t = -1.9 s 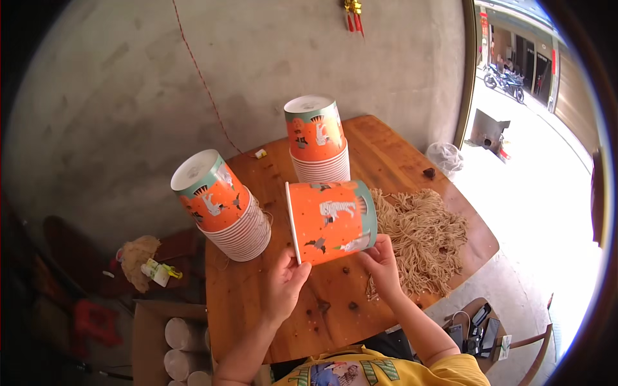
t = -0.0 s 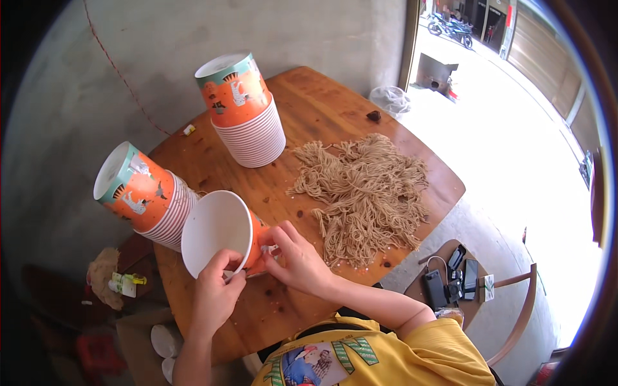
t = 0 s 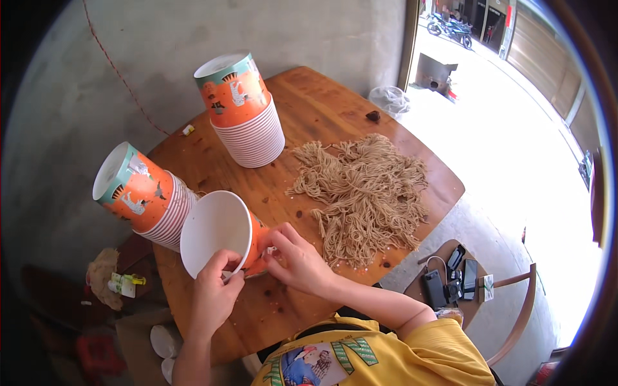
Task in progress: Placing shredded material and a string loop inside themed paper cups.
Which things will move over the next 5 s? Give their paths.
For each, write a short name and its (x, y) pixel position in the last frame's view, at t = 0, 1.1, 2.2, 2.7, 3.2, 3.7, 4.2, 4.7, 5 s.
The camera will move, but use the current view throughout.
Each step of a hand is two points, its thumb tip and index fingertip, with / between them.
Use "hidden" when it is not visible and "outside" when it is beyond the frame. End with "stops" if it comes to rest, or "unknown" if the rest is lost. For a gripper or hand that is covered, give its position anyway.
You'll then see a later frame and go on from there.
piece of tan twine: hidden hidden (300, 275) (266, 268) (254, 262) (262, 256) (251, 240) (257, 232) (270, 242)
left hand: (243, 273)/(241, 263) (311, 239)/(306, 231) (232, 334)/(228, 331) (240, 268)/(240, 256) (240, 263)/(249, 249) (250, 248)/(256, 247) (244, 232)/(240, 232) (262, 242)/(263, 231) (257, 232)/(261, 231)
right hand: (267, 258)/(270, 246) (333, 215)/(331, 211) (245, 337)/(244, 328) (273, 267)/(280, 265) (264, 259)/(269, 257) (263, 256)/(268, 254) (263, 247)/(269, 237) (258, 234)/(258, 234) (275, 243)/(279, 233)

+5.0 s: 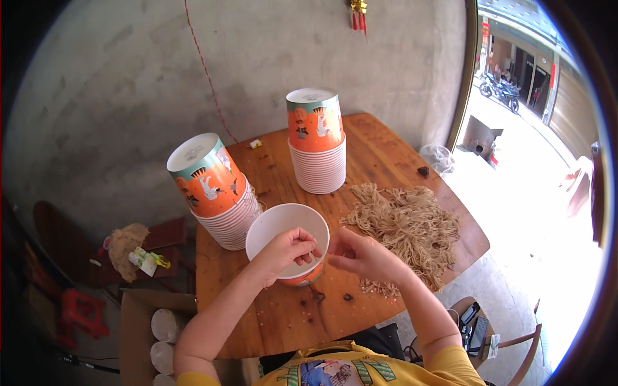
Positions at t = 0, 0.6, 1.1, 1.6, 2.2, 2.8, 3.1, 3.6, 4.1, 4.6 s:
piece of tan twine: (323, 256) (312, 240) (309, 231) (331, 247) (324, 255) (325, 259) (323, 256) (320, 256) (322, 256) (326, 255)
left hand: (314, 245)/(316, 245) (322, 256)/(324, 258) (323, 258)/(321, 263) (324, 254)/(323, 258) (323, 262)/(324, 250) (320, 261)/(323, 240) (320, 259)/(324, 239) (319, 260)/(317, 255) (319, 259)/(315, 256) (322, 260)/(321, 240)
right hand: (330, 256)/(334, 249) (316, 241)/(316, 234) (309, 193)/(301, 198) (327, 264)/(334, 259) (331, 261)/(330, 241) (330, 259)/(335, 255) stops

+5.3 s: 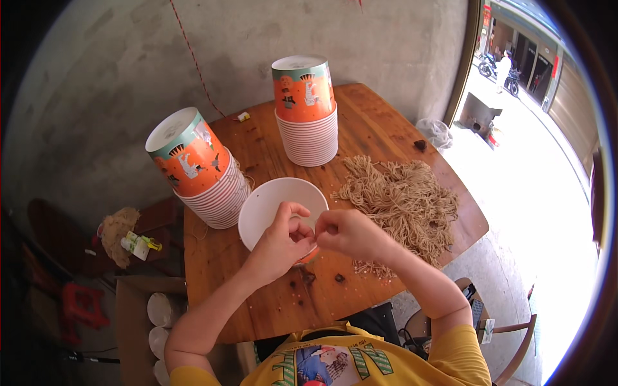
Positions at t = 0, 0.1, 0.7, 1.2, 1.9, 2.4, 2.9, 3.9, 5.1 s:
orange printed paper cup: (284, 219) (281, 220) (281, 222) (281, 222) (283, 222) (285, 221) (287, 223) (285, 239) (294, 241)
piece of tan twine: (315, 235) (317, 231) (317, 230) (313, 234) (316, 235) (316, 247) (310, 242) (289, 242) (288, 245)
left hand: (313, 239)/(304, 216) (313, 240)/(303, 217) (311, 245)/(305, 228) (302, 244)/(302, 241) (310, 240)/(306, 233) (303, 239)/(303, 234) (293, 265)/(290, 255) (290, 284)/(288, 273) (293, 288)/(290, 278)
right hand: (319, 237)/(318, 231) (321, 228)/(321, 230) (321, 241)/(324, 236) (322, 242)/(324, 237) (321, 245)/(321, 233) (329, 252)/(331, 242) (326, 223)/(328, 214) (294, 216)/(303, 213) (291, 225)/(296, 218)

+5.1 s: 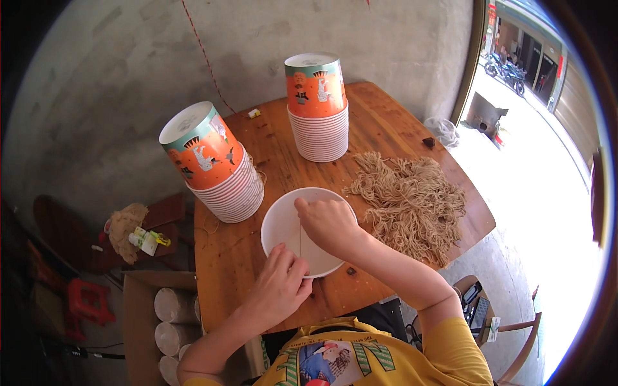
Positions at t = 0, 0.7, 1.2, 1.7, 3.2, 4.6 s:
orange printed paper cup: (308, 233) (307, 237) (311, 217) (311, 217) (315, 218) (318, 214)
piece of tan twine: (300, 238) (302, 208) (316, 201) (349, 207) (342, 224) (344, 208)
left hand: (306, 280)/(303, 270) (259, 235)/(262, 233) (340, 241)/(334, 210) (361, 219)/(360, 210) (329, 261)/(328, 241) (336, 220)/(338, 220)
right hand: (304, 218)/(309, 211) (404, 168)/(398, 157) (397, 199)/(370, 190) (396, 190)/(355, 183) (350, 259)/(356, 256) (365, 248)/(362, 238)

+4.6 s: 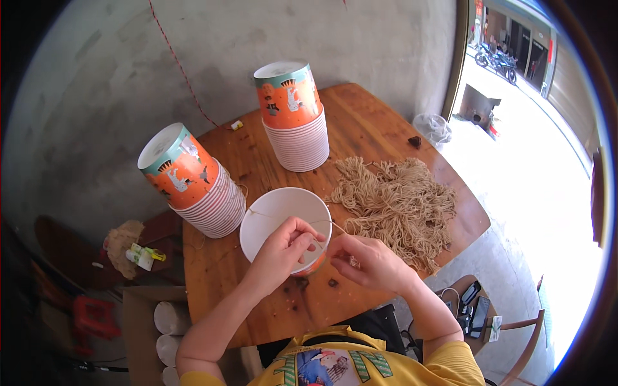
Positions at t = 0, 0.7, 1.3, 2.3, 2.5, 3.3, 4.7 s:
piece of tan twine: (317, 222) (310, 218) (294, 219) (288, 219) (293, 221) (286, 222) (292, 226)
left hand: (309, 234)/(312, 234) (328, 245)/(331, 245) (331, 239)/(333, 238) (325, 246)/(322, 240) (325, 245)/(320, 241) (331, 242)/(325, 223) (331, 240)/(327, 240)
right hand: (339, 263)/(335, 253) (329, 236)/(333, 225) (330, 255)/(333, 248) (334, 246)/(341, 242) (334, 247)/(342, 243) (339, 243)/(339, 234) (344, 245)/(341, 234)

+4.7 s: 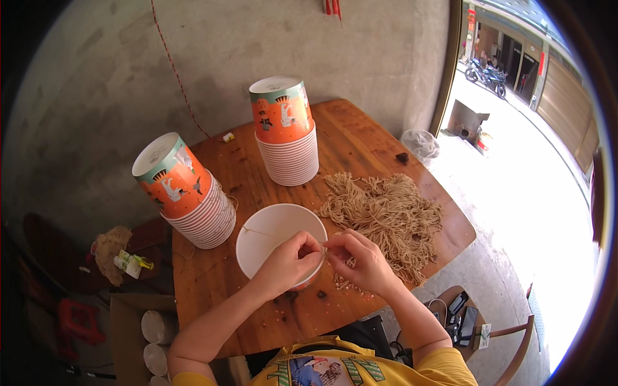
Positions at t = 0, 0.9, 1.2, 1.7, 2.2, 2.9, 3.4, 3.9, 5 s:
orange printed paper cup: (282, 245) (285, 242) (287, 244) (274, 248) (273, 248) (154, 152) (169, 166) (173, 174) (171, 175)
orange printed paper cup: (281, 110) (281, 110) (281, 110) (281, 110) (281, 110) (281, 110) (281, 110) (277, 103) (269, 232)
piece of tan twine: (283, 238) (281, 233) (306, 236) (291, 267) (292, 245) hidden hidden hidden hidden
left hand: (321, 253)/(317, 252) (315, 255)/(310, 252) (312, 276)/(303, 271) (280, 280)/(275, 270) (282, 282)/(279, 278) (83, 154)/(99, 127) (136, 152)/(125, 133) (145, 168)/(134, 148) (282, 268)/(288, 250)
right hand: (334, 258)/(331, 247) (335, 261)/(336, 254) (349, 258)/(348, 251) (301, 257)/(300, 253) (304, 240)/(304, 237) (167, 122)/(179, 122) (273, 108)/(278, 86) (284, 82)/(284, 78) (343, 263)/(351, 260)

